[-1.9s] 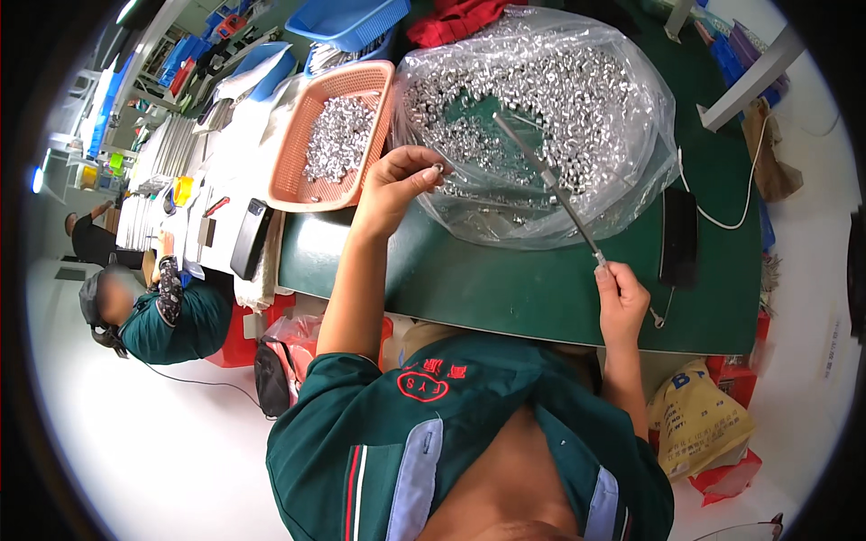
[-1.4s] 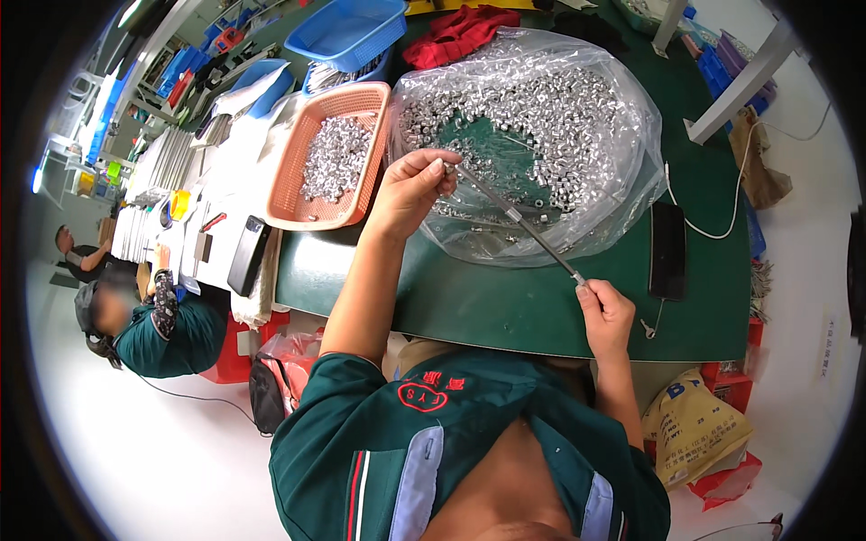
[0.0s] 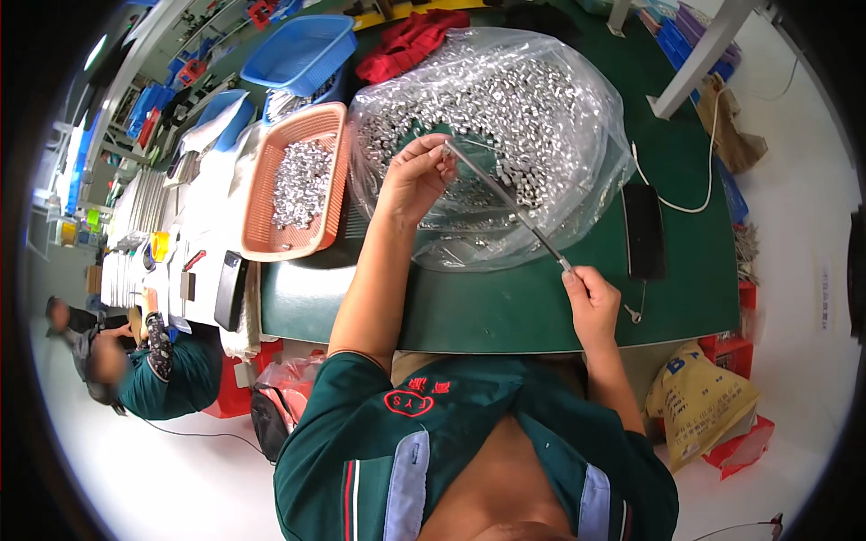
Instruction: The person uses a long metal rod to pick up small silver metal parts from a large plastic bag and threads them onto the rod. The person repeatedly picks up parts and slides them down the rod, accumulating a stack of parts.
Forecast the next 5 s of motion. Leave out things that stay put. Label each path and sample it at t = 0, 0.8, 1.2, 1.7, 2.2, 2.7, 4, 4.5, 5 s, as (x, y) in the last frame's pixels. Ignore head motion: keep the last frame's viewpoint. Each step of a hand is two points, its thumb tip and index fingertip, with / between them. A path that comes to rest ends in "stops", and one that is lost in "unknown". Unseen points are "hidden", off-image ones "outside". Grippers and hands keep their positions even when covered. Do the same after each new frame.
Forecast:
long metal rod: (511, 204) (503, 216) (533, 190) (524, 196) (498, 211) (511, 200) (525, 193) (521, 196) (505, 203)
small silver metal part: hidden hidden hidden (482, 171) (428, 157) (492, 179) hidden hidden hidden
small silver metal part: hidden hidden hidden hidden hidden hidden (491, 191) (481, 169) (433, 148)
left hand: (434, 151)/(445, 142) (428, 147)/(431, 150) (510, 207)/(509, 195) (475, 171)/(480, 166) (416, 153)/(431, 153) (480, 167)/(496, 173) (486, 195)/(486, 186) (478, 174)/(477, 170) (421, 149)/(432, 149)

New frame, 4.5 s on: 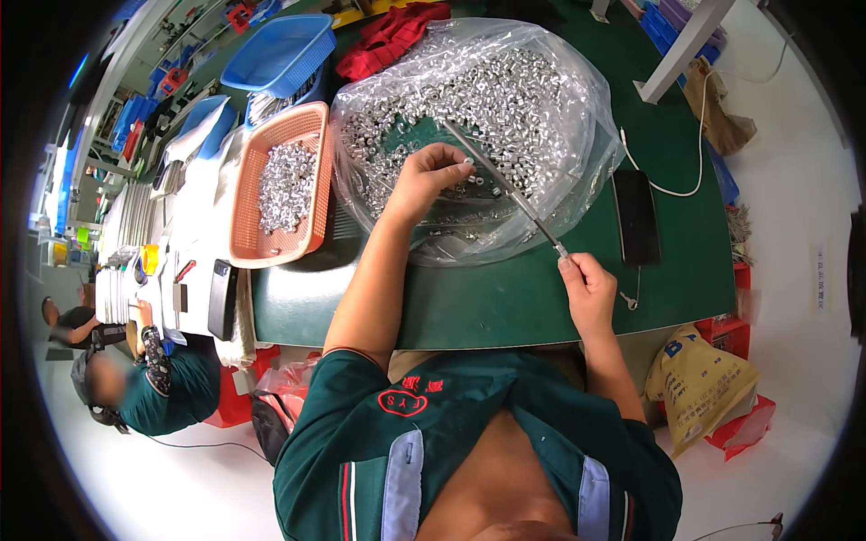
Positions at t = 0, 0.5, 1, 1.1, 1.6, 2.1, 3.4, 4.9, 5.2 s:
long metal rod: (510, 188) (494, 195) (501, 195) (507, 189) (514, 183) (511, 183) (490, 203) (511, 183) (498, 193)
small silver metal part: (468, 162) (418, 143) (456, 156) hidden hidden hidden hidden hidden hidden
left hand: (466, 167)/(464, 163) (406, 144)/(417, 144) (443, 153)/(459, 149) (472, 167)/(478, 161) (467, 179)/(467, 167) (468, 199)/(467, 185) (406, 146)/(416, 148) (481, 188)/(484, 178) (410, 143)/(423, 136)

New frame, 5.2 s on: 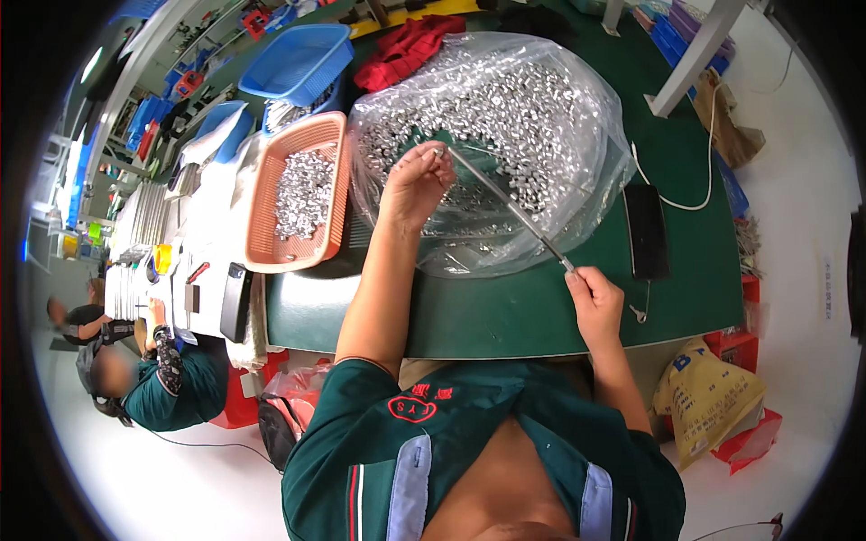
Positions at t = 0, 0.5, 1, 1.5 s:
long metal rod: (511, 206) (512, 217) (530, 194) (511, 205)
small silver metal part: (441, 151) (460, 173) hidden hidden
left hand: (426, 154)/(440, 147) (451, 169)/(455, 163) (510, 201)/(511, 187) (444, 166)/(446, 154)

